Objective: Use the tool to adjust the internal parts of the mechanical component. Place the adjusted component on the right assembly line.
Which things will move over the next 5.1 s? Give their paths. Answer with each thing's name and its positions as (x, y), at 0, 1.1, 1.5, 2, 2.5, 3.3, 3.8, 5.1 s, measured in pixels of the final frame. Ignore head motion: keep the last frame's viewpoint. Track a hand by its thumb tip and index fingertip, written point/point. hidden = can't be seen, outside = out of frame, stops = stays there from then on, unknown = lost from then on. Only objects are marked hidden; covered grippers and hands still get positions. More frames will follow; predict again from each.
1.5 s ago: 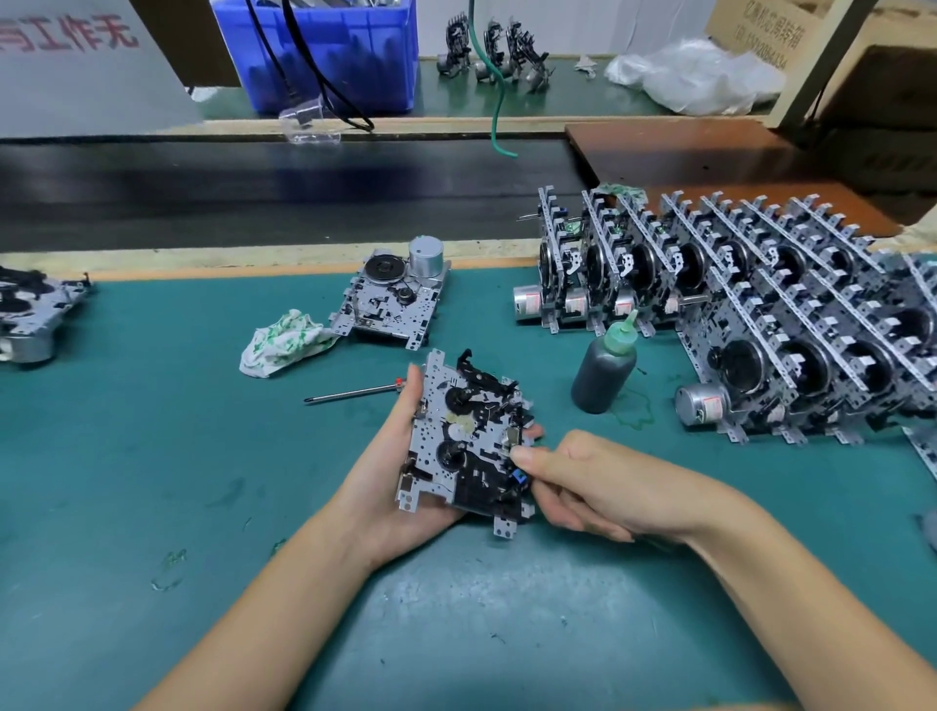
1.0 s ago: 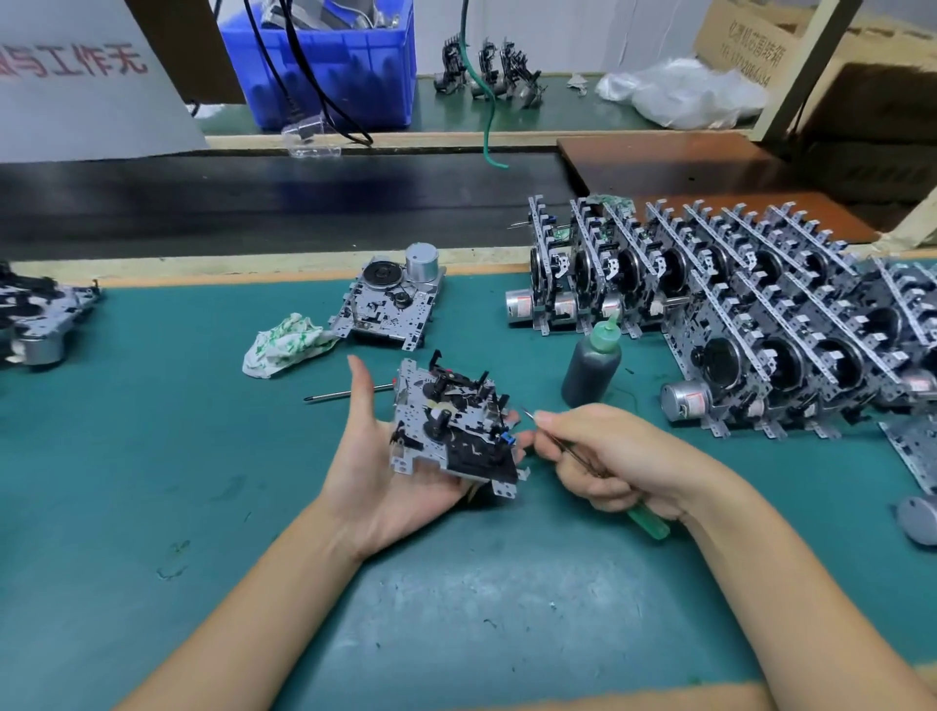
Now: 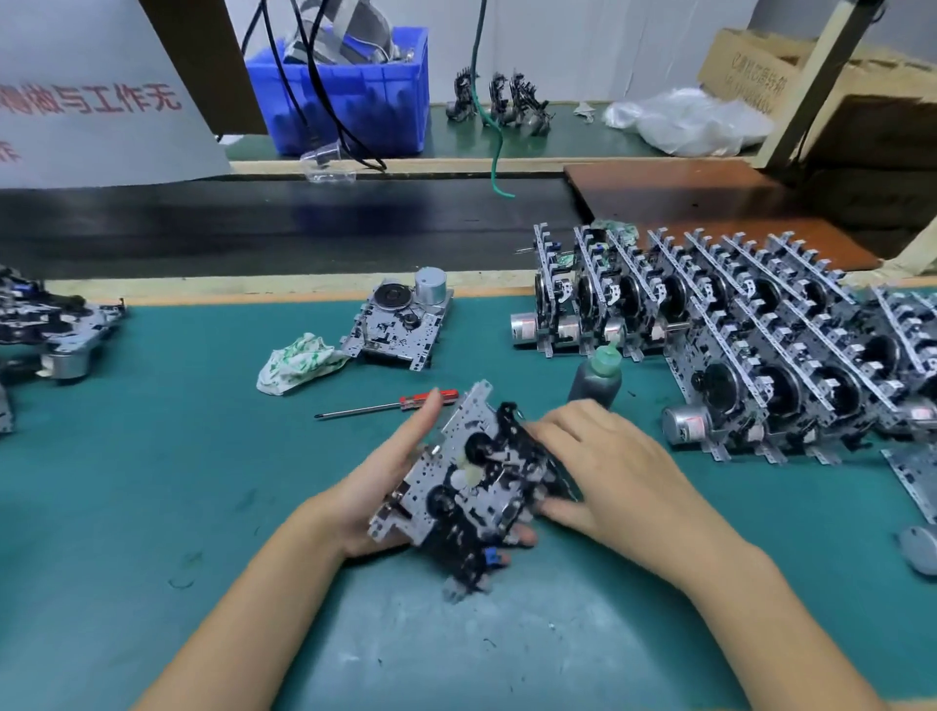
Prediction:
metal cassette mechanism: (471, 487) (500, 494) (501, 499) (512, 506) (512, 504) (508, 501) (492, 482) (485, 482)
dark lubricant bottle with green cap: (597, 378) (597, 378) (597, 378) (597, 378) (597, 378) (597, 378) (597, 378) (650, 455)
left hand: (448, 383)/(511, 447) (499, 568)/(401, 568) (512, 568)/(405, 559) (489, 600)/(406, 582) (507, 594)/(414, 574) (516, 608)/(400, 575) (506, 556)/(418, 560) (499, 547)/(420, 559)
right hand: (530, 507)/(522, 428) (534, 555)/(600, 545) (537, 555)/(601, 542) (547, 550)/(614, 540) (546, 549)/(616, 543) (534, 552)/(610, 540) (608, 419)/(644, 376) (658, 446)/(621, 429)

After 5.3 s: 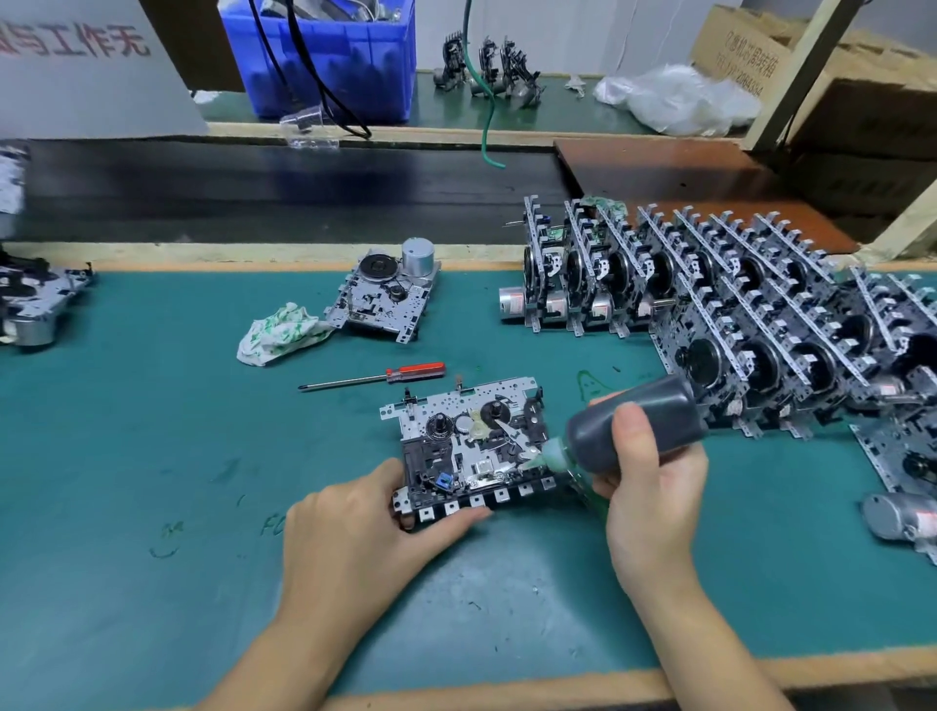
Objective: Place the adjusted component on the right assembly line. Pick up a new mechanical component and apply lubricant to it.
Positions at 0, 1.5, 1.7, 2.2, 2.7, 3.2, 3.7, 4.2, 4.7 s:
metal cassette mechanism: (471, 450) (433, 447) (320, 454) (488, 477) (483, 476) (469, 426) (456, 430) (471, 438) (468, 436)
dark lubricant bottle with green cap: (630, 425) (660, 405) (661, 392) (650, 387) (639, 367) (617, 394) stops
left hand: (484, 516)/(404, 526) (439, 514)/(357, 519) (325, 513)/(243, 474) (518, 567)/(504, 516) (477, 447)/(465, 394) (441, 444)/(418, 450) (517, 500)/(509, 475) (475, 398)/(484, 395) (477, 399)/(475, 394)
right hand: (625, 412)/(596, 396) (655, 395)/(663, 380) (652, 371)/(642, 379) (666, 379)/(623, 379) (597, 382)/(644, 359) (501, 449)/(519, 430) (474, 448)/(487, 407) (480, 456)/(490, 417) (475, 454)/(490, 417)

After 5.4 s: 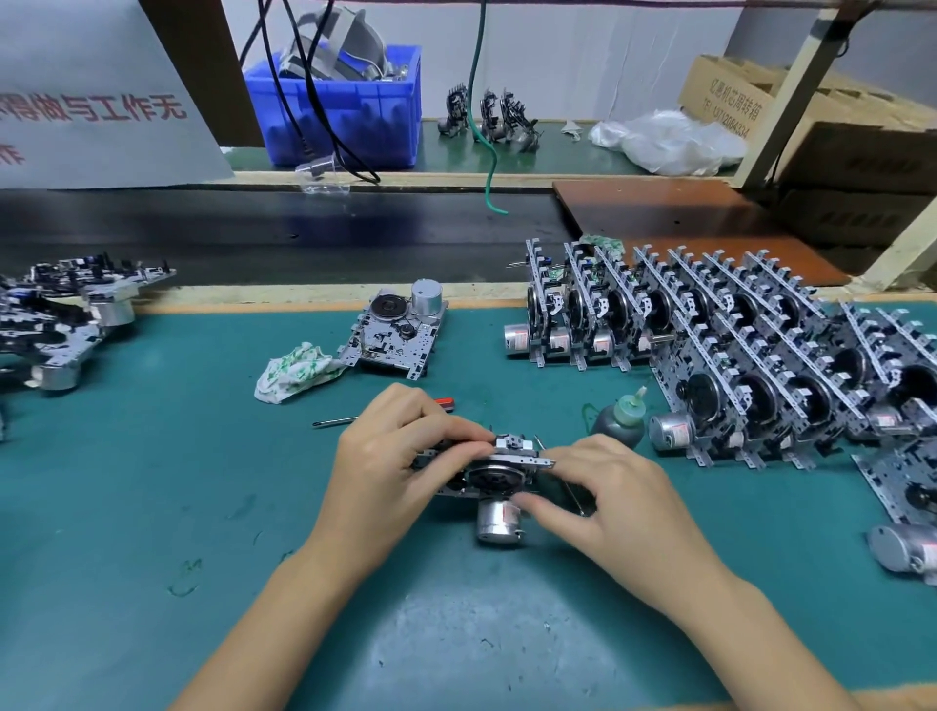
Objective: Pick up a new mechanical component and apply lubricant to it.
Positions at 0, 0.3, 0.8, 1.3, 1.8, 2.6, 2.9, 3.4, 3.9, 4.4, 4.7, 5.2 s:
metal cassette mechanism: (480, 472) (481, 473) (478, 476) (476, 474) (470, 461) (449, 459) (476, 509) (475, 507) (467, 507) (889, 294) outside outside
left hand: (480, 426)/(481, 424) (482, 429)/(483, 428) (490, 434)/(485, 433) (491, 431)/(482, 431) (547, 543)/(467, 549) (424, 474)/(421, 440) (449, 500)/(478, 444) (466, 591)/(443, 427) (450, 525)/(416, 501) (800, 422)/(760, 350) outside outside
right hand: (513, 504)/(517, 484) (487, 499)/(489, 425) (478, 486)/(484, 443) (502, 497)/(524, 482) (569, 527)/(558, 507) (576, 520)/(561, 498) (575, 517)/(561, 496) (576, 502)/(579, 505) (503, 514)/(515, 566) outside outside outside

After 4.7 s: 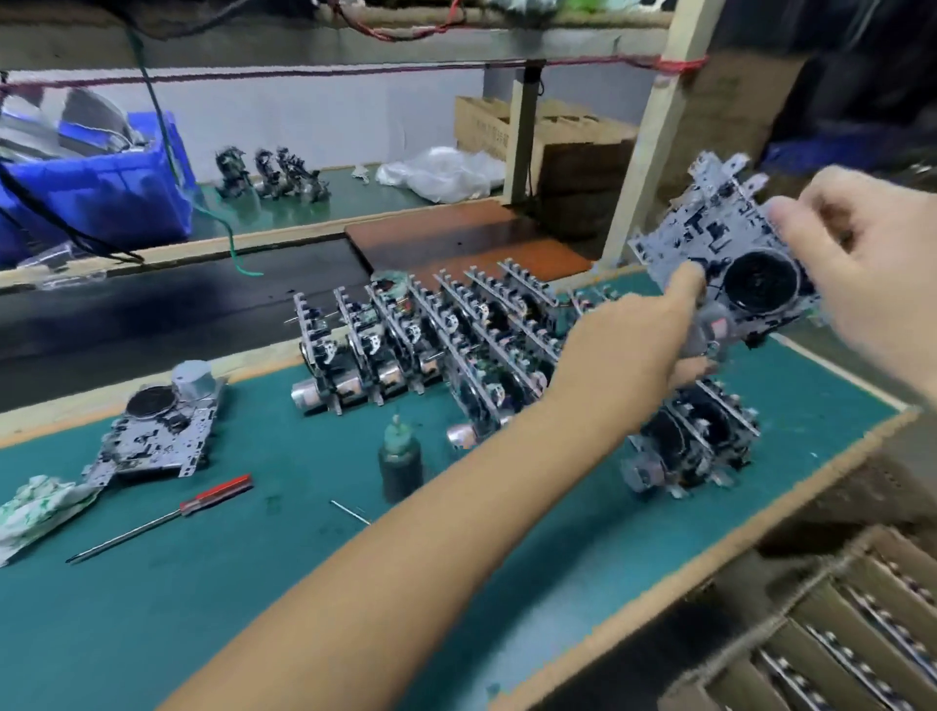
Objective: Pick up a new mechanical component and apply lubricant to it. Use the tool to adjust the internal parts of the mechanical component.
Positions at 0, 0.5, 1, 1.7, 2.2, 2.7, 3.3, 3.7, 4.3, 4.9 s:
metal cassette mechanism: (725, 261) (744, 382) (749, 407) (727, 425) hidden hidden hidden hidden hidden hidden
metal cassette mechanism: hidden hidden hidden hidden hidden outside outside (266, 537) (296, 577) (293, 572)
left hand: (703, 350)/(686, 283) (748, 379)/(712, 365) (747, 376)/(734, 331) (683, 328)/(650, 349) outside/(27, 626) outside outside (275, 574)/(282, 547) (295, 680)/(238, 496) (304, 676)/(246, 494)
right hand: (773, 195)/(805, 243) (743, 346)/(777, 363) (738, 365)/(760, 385) (665, 331)/(678, 336) outside/(8, 594) outside outside (350, 544)/(308, 533) (409, 590)/(324, 557) (433, 511)/(388, 527)

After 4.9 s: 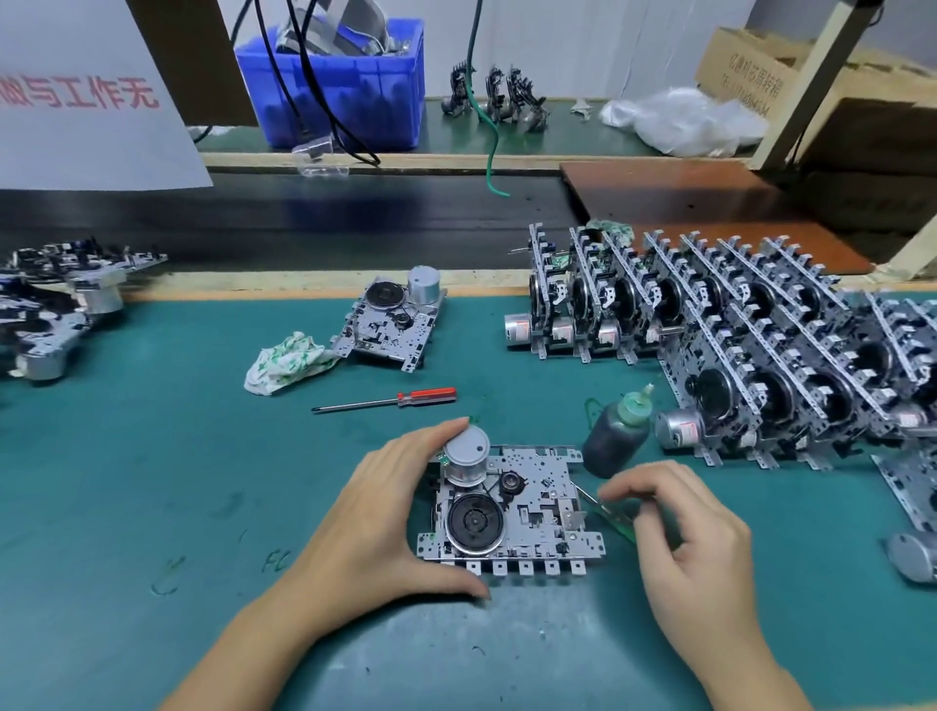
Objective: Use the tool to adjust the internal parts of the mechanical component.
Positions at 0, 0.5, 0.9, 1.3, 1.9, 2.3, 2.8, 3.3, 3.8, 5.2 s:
metal cassette mechanism: (509, 506) (503, 514) (491, 474) (443, 510) (447, 489) (450, 491) (455, 487) (458, 489) (452, 475) (441, 478)
green-handled screwdriver: (612, 516) (612, 516) (612, 516) (612, 516) (549, 454) (576, 564) (584, 573) (607, 578) (598, 560) (588, 512)
dark lubricant bottle with green cap: (618, 434) (618, 434) (618, 434) (618, 434) (618, 434) (618, 434) (618, 434) (618, 434) (618, 434) (621, 396)
left hand: (502, 607)/(480, 414) (494, 611)/(483, 420) (478, 550)/(435, 377) (361, 389)/(528, 429) (389, 401)/(503, 450) (412, 408)/(509, 455) (416, 407)/(498, 453) (419, 406)/(501, 452) (377, 396)/(494, 442) (416, 414)/(495, 436)
right hand: (647, 500)/(604, 499) (512, 607)/(510, 422) (495, 572)/(493, 411) (478, 635)/(440, 586) (549, 451)/(562, 462) (497, 495)/(517, 567) (497, 500)/(555, 574) (494, 496)/(572, 562) (520, 470)/(544, 529) (599, 408)/(614, 373)

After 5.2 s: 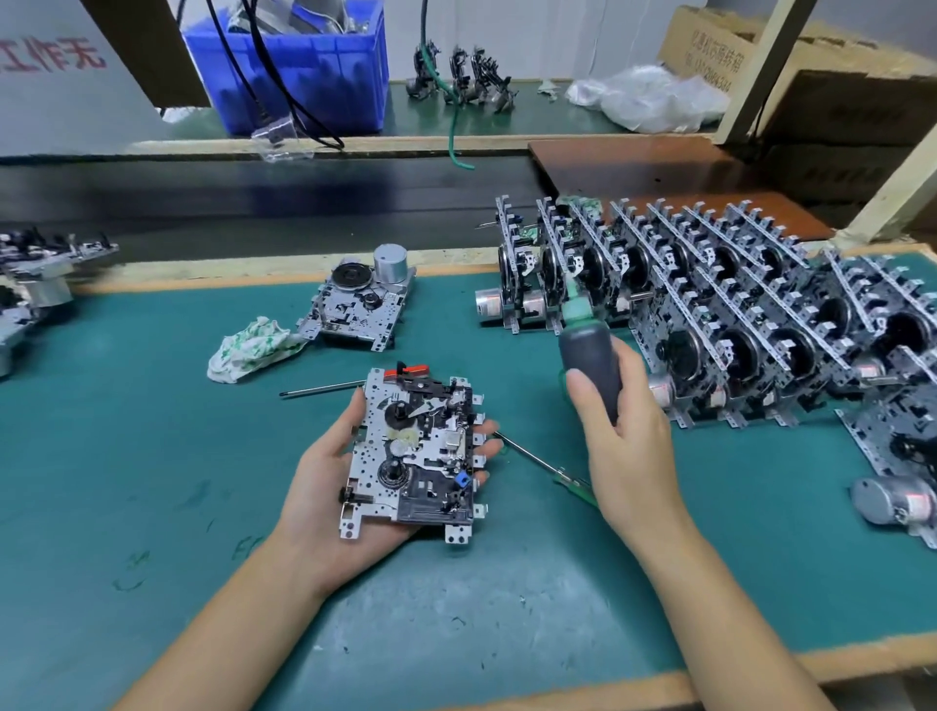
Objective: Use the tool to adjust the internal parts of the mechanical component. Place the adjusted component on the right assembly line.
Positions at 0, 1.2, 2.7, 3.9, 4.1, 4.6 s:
metal cassette mechanism: (414, 453) (417, 457) (433, 476) (469, 490) stops
dark lubricant bottle with green cap: (590, 359) (586, 393) stops
left hand: (386, 389)/(467, 408) (387, 391)/(468, 407) (375, 375)/(489, 433) (463, 567)/(380, 580) (459, 591)/(367, 574) (471, 567)/(375, 576)
right hand: (569, 371)/(583, 337) (577, 358)/(570, 381) (538, 440)/(555, 385) (505, 558)/(575, 534) (513, 539)/(580, 534) (511, 545)/(583, 539)

